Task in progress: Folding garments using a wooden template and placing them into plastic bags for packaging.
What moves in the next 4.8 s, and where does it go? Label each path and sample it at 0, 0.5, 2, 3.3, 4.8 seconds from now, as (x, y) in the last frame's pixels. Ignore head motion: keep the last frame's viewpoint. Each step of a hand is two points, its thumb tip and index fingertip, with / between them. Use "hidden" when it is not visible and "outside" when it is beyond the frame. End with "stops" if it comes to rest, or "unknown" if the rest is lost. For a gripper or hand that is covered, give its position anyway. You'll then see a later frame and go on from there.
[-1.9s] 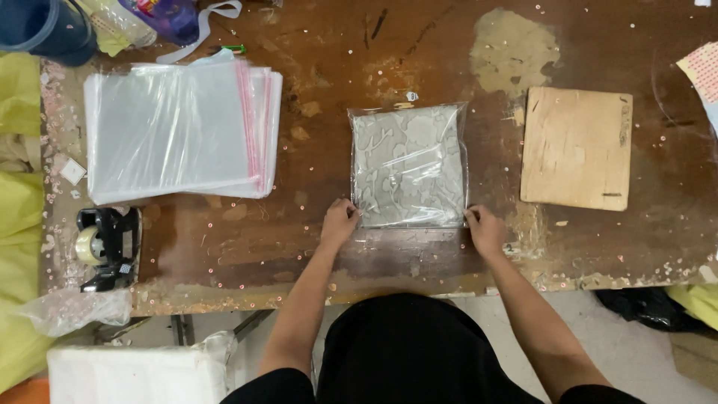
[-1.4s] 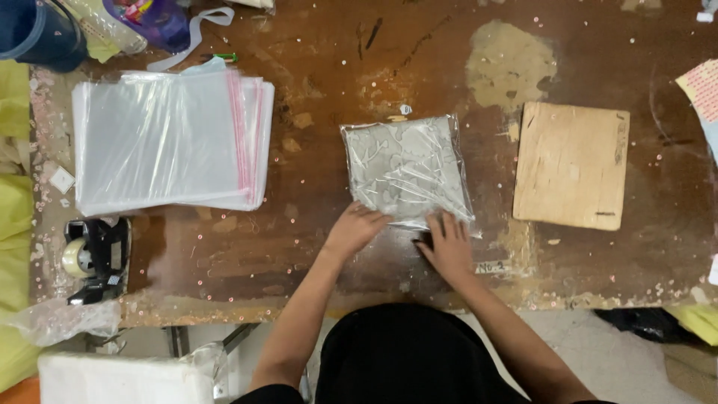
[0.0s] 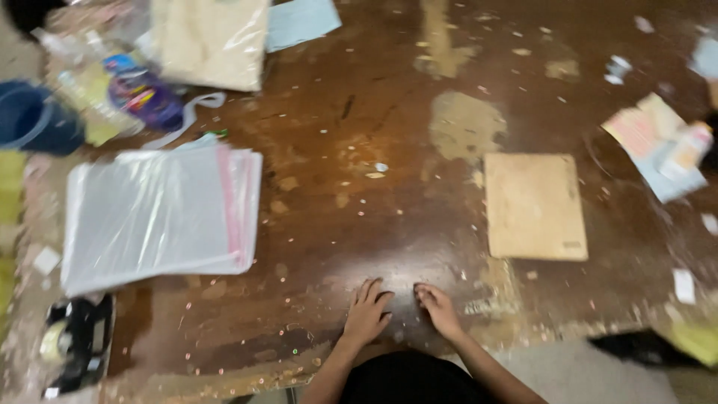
left hand: (389, 314)/(390, 296) (430, 385)/(441, 368) outside outside outside
right hand: (421, 290)/(416, 287) outside outside outside unknown

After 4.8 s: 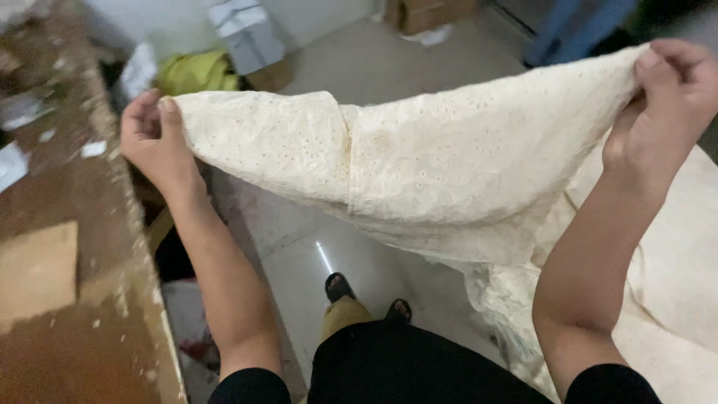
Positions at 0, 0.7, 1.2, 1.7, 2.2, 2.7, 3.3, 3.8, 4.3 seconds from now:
wooden folding template: (34, 273) (34, 273) (34, 273) (34, 273) (34, 273) (34, 273) (34, 273) (6, 262) (16, 257)
cream lace garment: (409, 163) (92, 286) outside outside outside (38, 400) (87, 377) (82, 378) (82, 378)
left hand: (164, 98)/(155, 97) outside outside outside outside outside outside outside (122, 361)/(99, 360)
right hand: (640, 58)/(656, 50) (127, 93)/(130, 85) outside outside (63, 282)/(61, 273) (54, 273)/(61, 269) (108, 261)/(117, 253) (51, 249)/(55, 237) (53, 245)/(78, 218)

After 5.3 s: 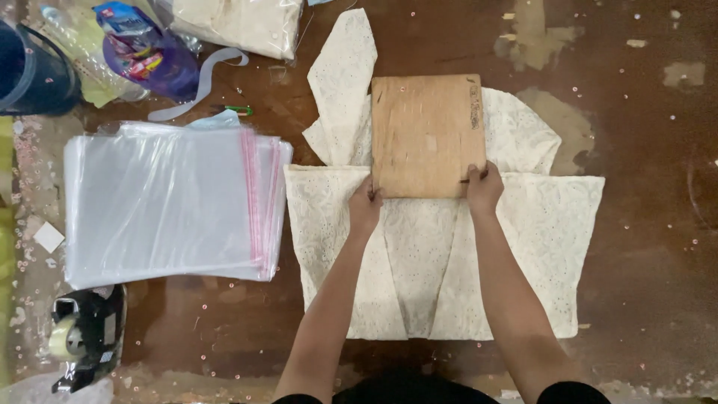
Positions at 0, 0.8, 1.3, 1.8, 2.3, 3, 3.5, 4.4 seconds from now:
cream lace garment: (438, 219) (436, 227) (459, 227) (464, 227) (463, 221) (476, 217) (476, 221) (473, 231)
left hand: (380, 190)/(371, 175) (325, 314)/(297, 306) (395, 338)/(413, 323) (414, 334)/(422, 318) (408, 342)/(413, 320) (436, 348)/(440, 316) (441, 344)/(447, 315) (394, 346)/(403, 332)
right hand: (472, 168)/(482, 164) (310, 208)/(338, 184) (401, 203)/(406, 188) (405, 183)/(421, 176) (360, 114)/(358, 115) (429, 148)/(442, 129) (416, 209)/(419, 196) (445, 344)/(450, 334)

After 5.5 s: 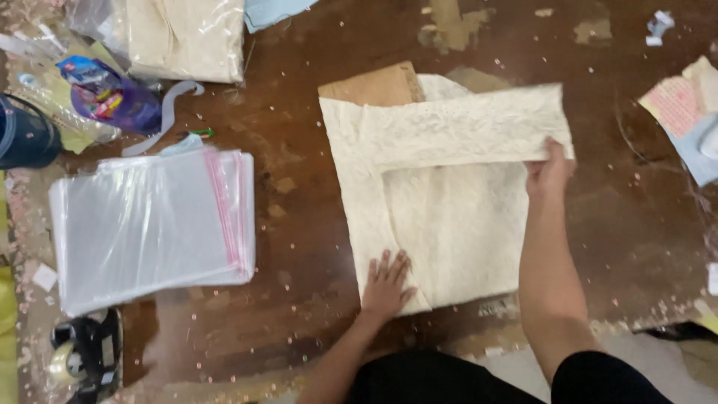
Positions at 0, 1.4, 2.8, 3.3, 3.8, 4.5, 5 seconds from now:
cream lace garment: (438, 191) (432, 193) (393, 193) (398, 192) (389, 189) (387, 219) (387, 223)
left hand: (417, 290)/(409, 260) (371, 123)/(364, 99) (368, 285)/(367, 275) (401, 274)/(385, 254) (387, 283)/(381, 282) (395, 316)/(388, 304) (337, 234)/(338, 224)
right hand: (549, 139)/(565, 148) (395, 250)/(398, 224) (370, 172)/(358, 158) (485, 157)/(502, 166) (455, 89)/(446, 93) (429, 239)/(450, 224) (348, 267)/(335, 230)

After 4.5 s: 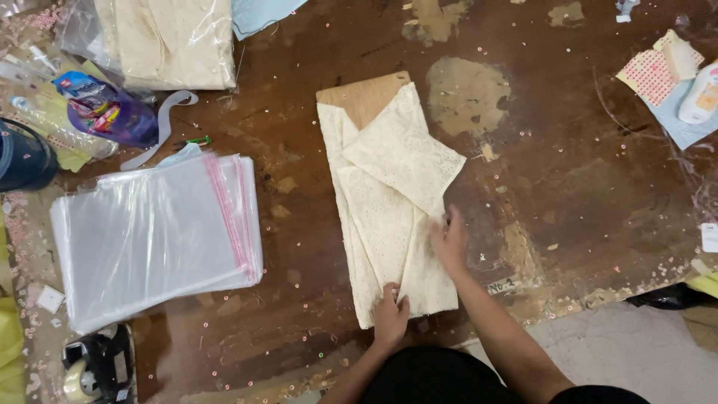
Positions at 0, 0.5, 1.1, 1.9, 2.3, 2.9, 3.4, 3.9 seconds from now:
cream lace garment: (389, 204) (390, 206) (381, 203) (381, 198) (379, 201) (379, 197) (376, 201) (381, 217)
left hand: (406, 298)/(399, 288) (342, 223)/(342, 214) (277, 209)/(254, 208) (431, 133)/(412, 106) (374, 164)/(363, 146) (338, 141)/(331, 133) (371, 187)/(377, 164) (352, 315)/(368, 297)
right hand: (432, 221)/(451, 205) (358, 250)/(342, 216) (384, 178)/(387, 159) (418, 153)/(413, 144) (424, 134)/(432, 129) (437, 131)/(442, 114) (429, 169)/(428, 148) (449, 265)/(437, 261)

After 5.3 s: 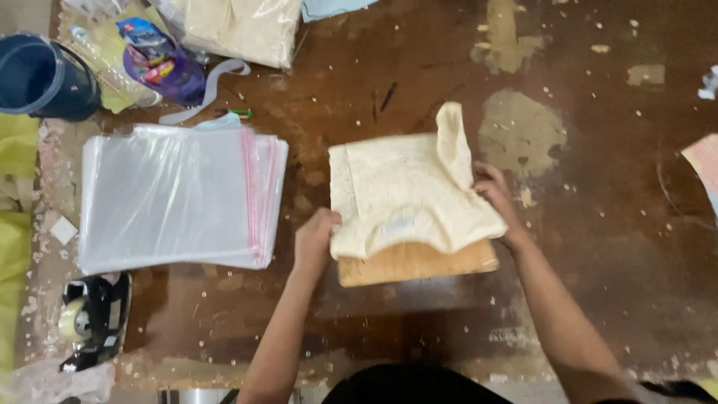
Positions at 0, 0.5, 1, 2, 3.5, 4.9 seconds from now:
wooden folding template: (416, 258) (414, 279) (424, 284) (575, 308) stops
cream lace garment: (406, 193) (403, 216) (417, 219) (416, 221) (413, 228) (450, 269)
clear plastic bag: hidden hidden hidden hidden (170, 200) (443, 171)
left hand: (341, 229)/(337, 226) (364, 246)/(354, 239) (399, 231)/(395, 209) (402, 233)/(400, 214) (235, 233)/(233, 230) (456, 223)/(472, 231)
right hand: (473, 186)/(471, 175) (432, 206)/(435, 183) (454, 278)/(457, 275) (518, 301)/(539, 294) (405, 238)/(425, 229) (465, 298)/(471, 274)

